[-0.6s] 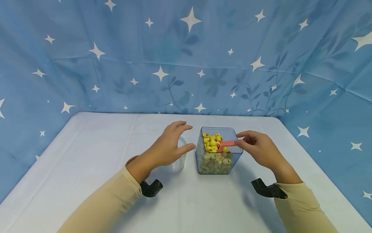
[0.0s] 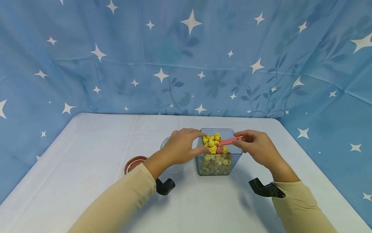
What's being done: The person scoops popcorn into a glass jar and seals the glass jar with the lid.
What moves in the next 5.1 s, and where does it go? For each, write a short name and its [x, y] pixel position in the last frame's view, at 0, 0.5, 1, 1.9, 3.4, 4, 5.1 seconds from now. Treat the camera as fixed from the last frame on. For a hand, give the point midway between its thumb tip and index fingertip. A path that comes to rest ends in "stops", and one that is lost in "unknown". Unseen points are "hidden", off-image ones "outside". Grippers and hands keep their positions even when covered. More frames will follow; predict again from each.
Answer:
right hand: [236, 138] [237, 135] [246, 133] stops

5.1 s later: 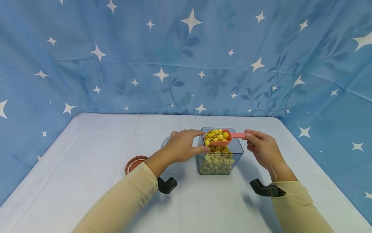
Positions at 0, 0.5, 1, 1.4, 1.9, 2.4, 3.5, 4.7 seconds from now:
pink plastic scoop: [227, 137] [231, 133] [229, 131] [219, 130] [207, 131] [203, 133] [201, 135] [237, 130]
right hand: [247, 133] [252, 131] [250, 127] [242, 125] [229, 124] [224, 125] [223, 125] [257, 117]

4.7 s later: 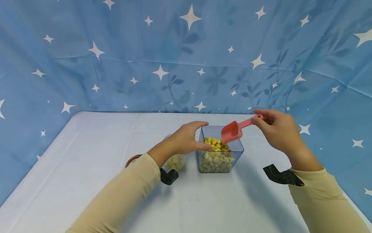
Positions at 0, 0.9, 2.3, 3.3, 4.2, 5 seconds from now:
pink plastic scoop: [237, 128] [232, 133] [228, 138] [225, 141] [223, 139] [223, 134]
right hand: [257, 115] [237, 121] [245, 125] [240, 133] [241, 131] [243, 126]

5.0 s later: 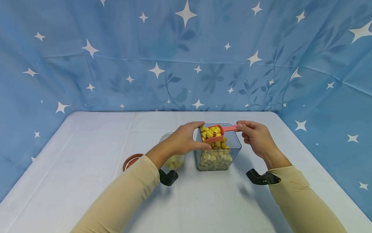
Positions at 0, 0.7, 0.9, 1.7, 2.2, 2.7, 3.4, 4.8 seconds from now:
pink plastic scoop: [220, 132] [228, 132] [227, 131] [230, 129] [225, 127] [215, 126] [200, 127] [195, 129]
right hand: [240, 124] [247, 124] [245, 125] [247, 123] [243, 120] [234, 117] [220, 116] [216, 116]

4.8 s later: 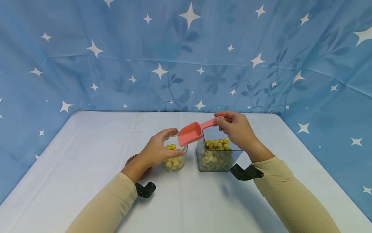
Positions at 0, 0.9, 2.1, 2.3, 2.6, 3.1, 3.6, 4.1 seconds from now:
pink plastic scoop: [198, 129] [236, 128] [222, 144] [223, 144] [224, 142] [225, 142] [222, 143] [226, 137]
left hand: [184, 141] [198, 132] unknown
right hand: [218, 117] [255, 111] [231, 133] [234, 132] [239, 130] [239, 131] [238, 132] [245, 126]

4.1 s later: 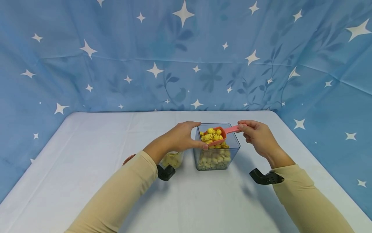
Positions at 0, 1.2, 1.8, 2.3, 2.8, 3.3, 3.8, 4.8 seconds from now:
pink plastic scoop: [222, 135] [228, 130] [230, 125] [222, 124] [204, 126] [195, 129] stops
left hand: [207, 135] [208, 135] [207, 132] [192, 130] [180, 139] stops
right hand: [241, 124] [247, 124] [250, 119] [240, 117] [224, 117] [214, 117] stops

